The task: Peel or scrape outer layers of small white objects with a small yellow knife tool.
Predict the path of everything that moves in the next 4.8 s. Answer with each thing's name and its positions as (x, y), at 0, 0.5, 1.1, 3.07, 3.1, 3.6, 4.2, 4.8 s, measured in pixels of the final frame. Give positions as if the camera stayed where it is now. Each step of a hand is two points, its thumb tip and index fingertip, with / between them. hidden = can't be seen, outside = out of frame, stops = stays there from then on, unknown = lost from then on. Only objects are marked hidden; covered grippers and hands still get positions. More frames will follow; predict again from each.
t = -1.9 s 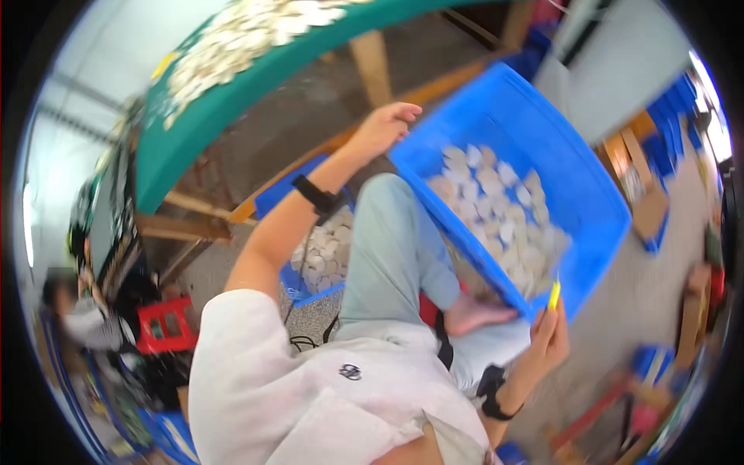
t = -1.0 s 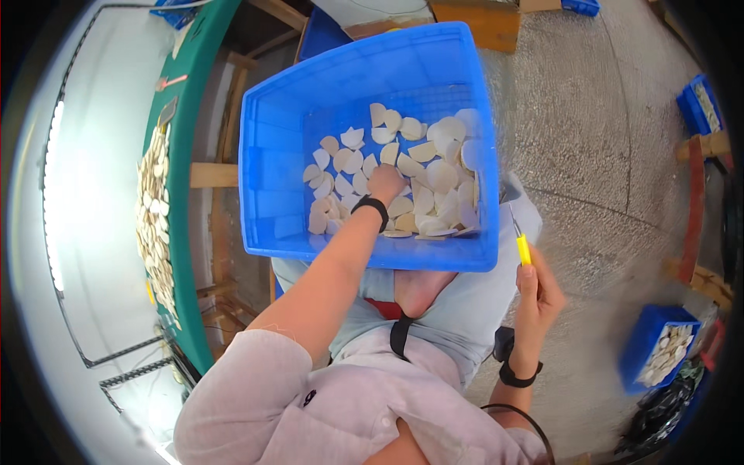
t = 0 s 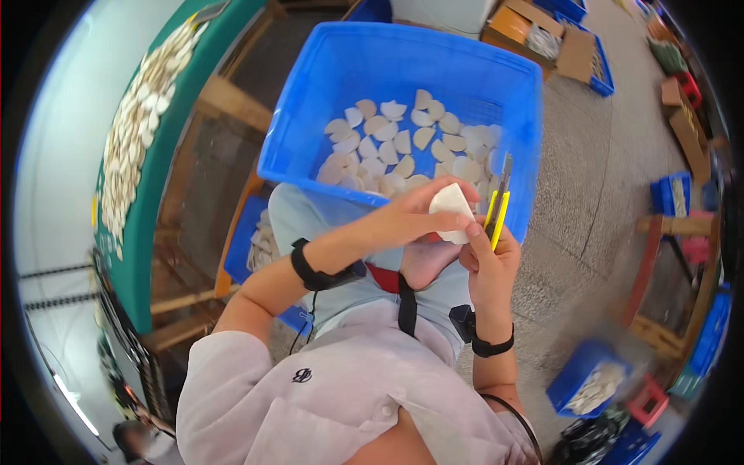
small yellow-handled knife tool: (499, 207) (411, 235) (379, 248) (406, 227) (401, 228) (372, 253) (387, 231) (368, 256)
white half-round piece: (451, 213) (341, 220) (331, 229) (311, 241) (310, 241) (324, 236) (334, 240) (325, 240)
left hand: (468, 220)/(472, 206) (357, 217)/(370, 211) (342, 233)/(351, 224) (298, 200)/(316, 238) (297, 198)/(315, 237) (335, 235)/(344, 235) (359, 245)/(345, 235) (346, 244)/(339, 239)
right hand: (470, 229)/(467, 223) (418, 253)/(421, 222) (393, 269)/(384, 235) (413, 246)/(417, 214) (410, 248)/(412, 215) (388, 275)/(377, 238) (399, 259)/(391, 227) (384, 277)/(373, 244)

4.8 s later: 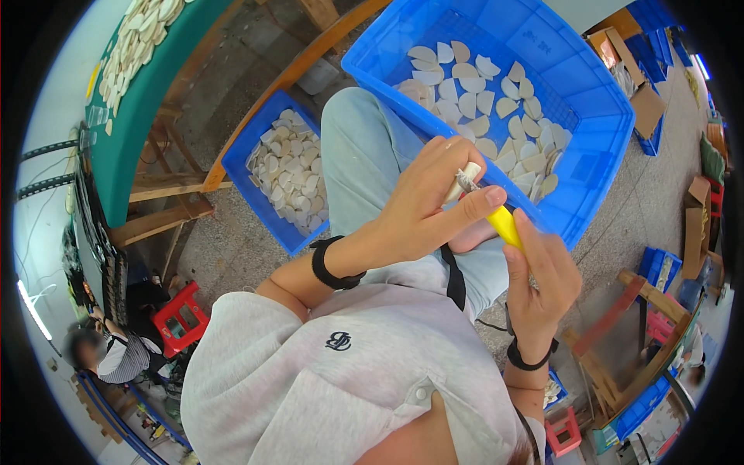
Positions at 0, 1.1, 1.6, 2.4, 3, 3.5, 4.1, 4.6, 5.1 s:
small yellow-handled knife tool: (501, 220) (558, 208) (554, 211) (501, 212) (502, 215) (524, 199) (542, 208) (498, 214) (498, 215)
white half-round piece: (462, 183) (448, 177) (447, 177) (465, 165) (467, 166) (462, 171) (454, 179) (462, 167) (463, 170)
left hand: (500, 201)/(472, 187) (447, 134)/(459, 184) (450, 116)/(446, 176) (486, 176)/(487, 167) (484, 179)/(481, 171) (487, 172)/(470, 182) (452, 146)/(472, 189) (480, 183)/(479, 175) (490, 183)/(472, 177)
right hand: (503, 247)/(521, 212) (559, 231)/(573, 205) (553, 232)/(562, 208) (511, 239)/(522, 206) (503, 243)/(524, 207) (520, 230)/(535, 200) (546, 228)/(565, 200) (501, 243)/(518, 205) (498, 242)/(518, 207)

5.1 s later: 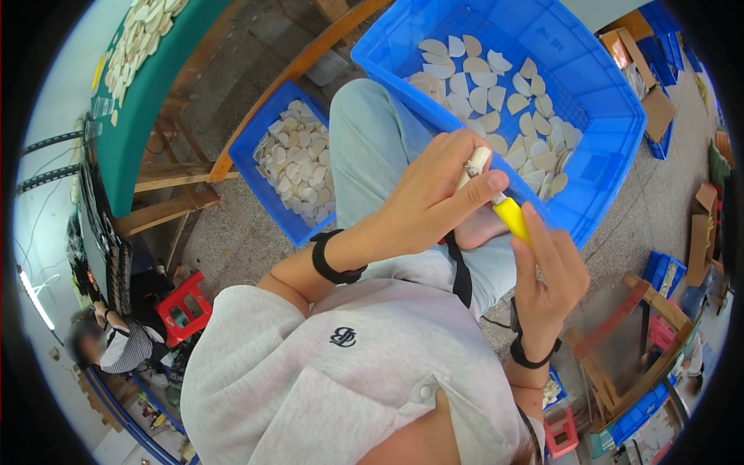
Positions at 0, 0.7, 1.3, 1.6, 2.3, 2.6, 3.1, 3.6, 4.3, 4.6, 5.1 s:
small yellow-handled knife tool: (508, 213) (560, 202) (514, 211) (517, 209) (525, 205) (570, 212) (569, 212) (549, 191) (559, 170) (567, 174) (600, 231)
white half-round piece: (474, 166) (460, 180) (472, 171) (472, 171) (464, 178) (460, 180) (464, 179) (310, 95) hidden hidden hidden
left hand: (502, 180)/(483, 174) (432, 107)/(482, 189) (498, 182)/(500, 183) (498, 188)/(494, 181) (488, 165)/(486, 187) (453, 124)/(476, 184) (471, 118)/(469, 183) (299, 81)/(317, 69) (315, 70)/(316, 52) (408, 49)/(423, 34) (525, 143)/(527, 133)
right hand: (508, 241)/(529, 206) (558, 226)/(573, 200) (517, 241)/(534, 204) unknown

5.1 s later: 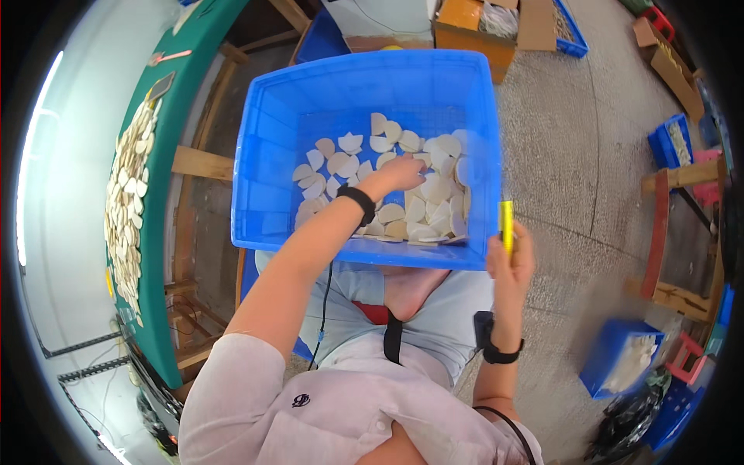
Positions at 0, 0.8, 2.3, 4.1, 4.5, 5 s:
small yellow-handled knife tool: (507, 222) (515, 259) (369, 254) (332, 310) (327, 319) (332, 312)
cream rounded piece: hidden (401, 173) (330, 294) (289, 309) (283, 304) (289, 301)
left hand: (422, 185)/(422, 173) (403, 183)/(400, 169) (310, 325)/(307, 277) (299, 308)/(297, 297) (296, 315)/(297, 300) (297, 309)/(299, 295)
right hand: (493, 241)/(501, 223) (529, 278)/(526, 266) (356, 274)/(358, 279) (349, 326)/(327, 302) (341, 333)/(322, 307) (349, 327)/(330, 304)

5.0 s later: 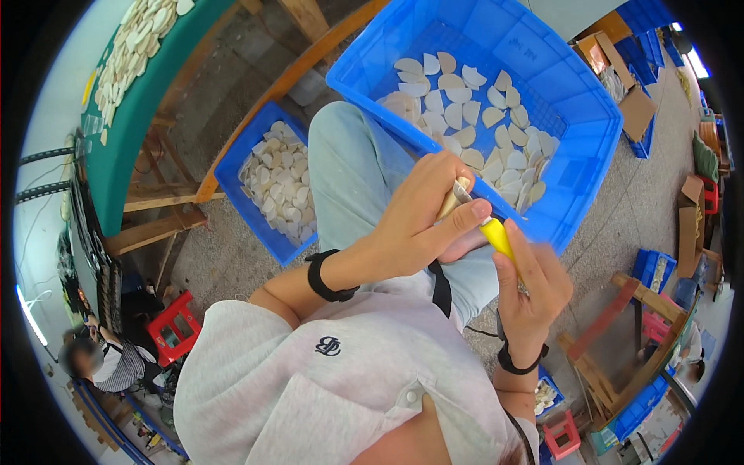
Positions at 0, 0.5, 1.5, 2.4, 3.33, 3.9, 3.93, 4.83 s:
small yellow-handled knife tool: (494, 232) (498, 233) (537, 224) (490, 239) (490, 236) (490, 237) (490, 237) (532, 228)
cream rounded piece: (456, 195) (453, 198) (443, 204) (456, 196) (457, 196) (458, 198) (459, 198) (442, 209)
left hand: (484, 212)/(465, 195) (492, 215)/(469, 208) (455, 182)/(459, 212) (489, 206)/(470, 211) (488, 212)/(462, 209) (488, 213)/(461, 210) (488, 213)/(461, 210) (440, 161)/(454, 213)
right hand: (498, 256)/(512, 226) (502, 257)/(517, 226) (529, 244)/(551, 217) (488, 264)/(508, 229) (493, 261)/(511, 228) (491, 261)/(507, 229) (490, 261)/(507, 230) (535, 250)/(545, 221)

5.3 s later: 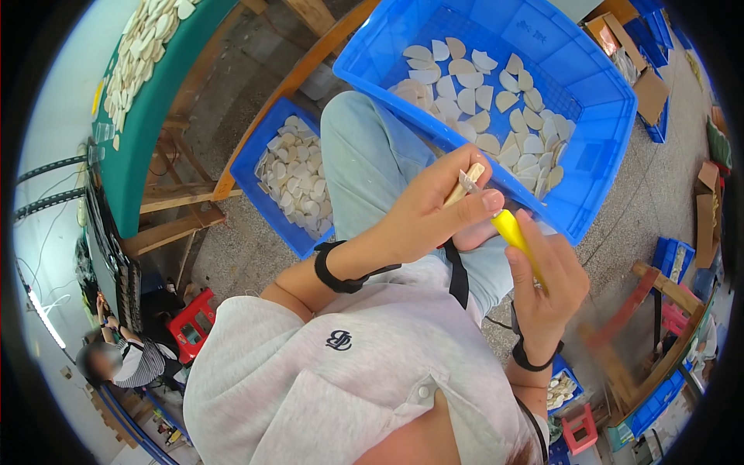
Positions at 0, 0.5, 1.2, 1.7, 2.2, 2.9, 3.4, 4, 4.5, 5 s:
small yellow-handled knife tool: (506, 224) (502, 220) (501, 226) (493, 221) (547, 205) (550, 217) (503, 223) (522, 203) (539, 182) (517, 162)
cream rounded piece: (464, 185) (455, 189) (450, 195) (444, 191) (442, 184) (444, 185) (459, 184) (447, 182) (394, 152) (170, 71)
left hand: (495, 200)/(486, 191) (492, 195)/(464, 198) (490, 199)/(464, 200) (479, 191)/(459, 196) (443, 158)/(459, 187) (433, 120)/(448, 187) (495, 200)/(472, 196) (475, 180)/(464, 194) (384, 101)/(400, 136) (152, 82)/(159, 68)
right hand: (508, 249)/(527, 213) (504, 247)/(522, 212) (501, 252)/(520, 217) (493, 246)/(512, 213) (542, 224)/(561, 197) (546, 234)/(562, 206) (503, 248)/(523, 214) (516, 228)/(535, 197) (540, 202)/(551, 176) (524, 181)/(530, 161)

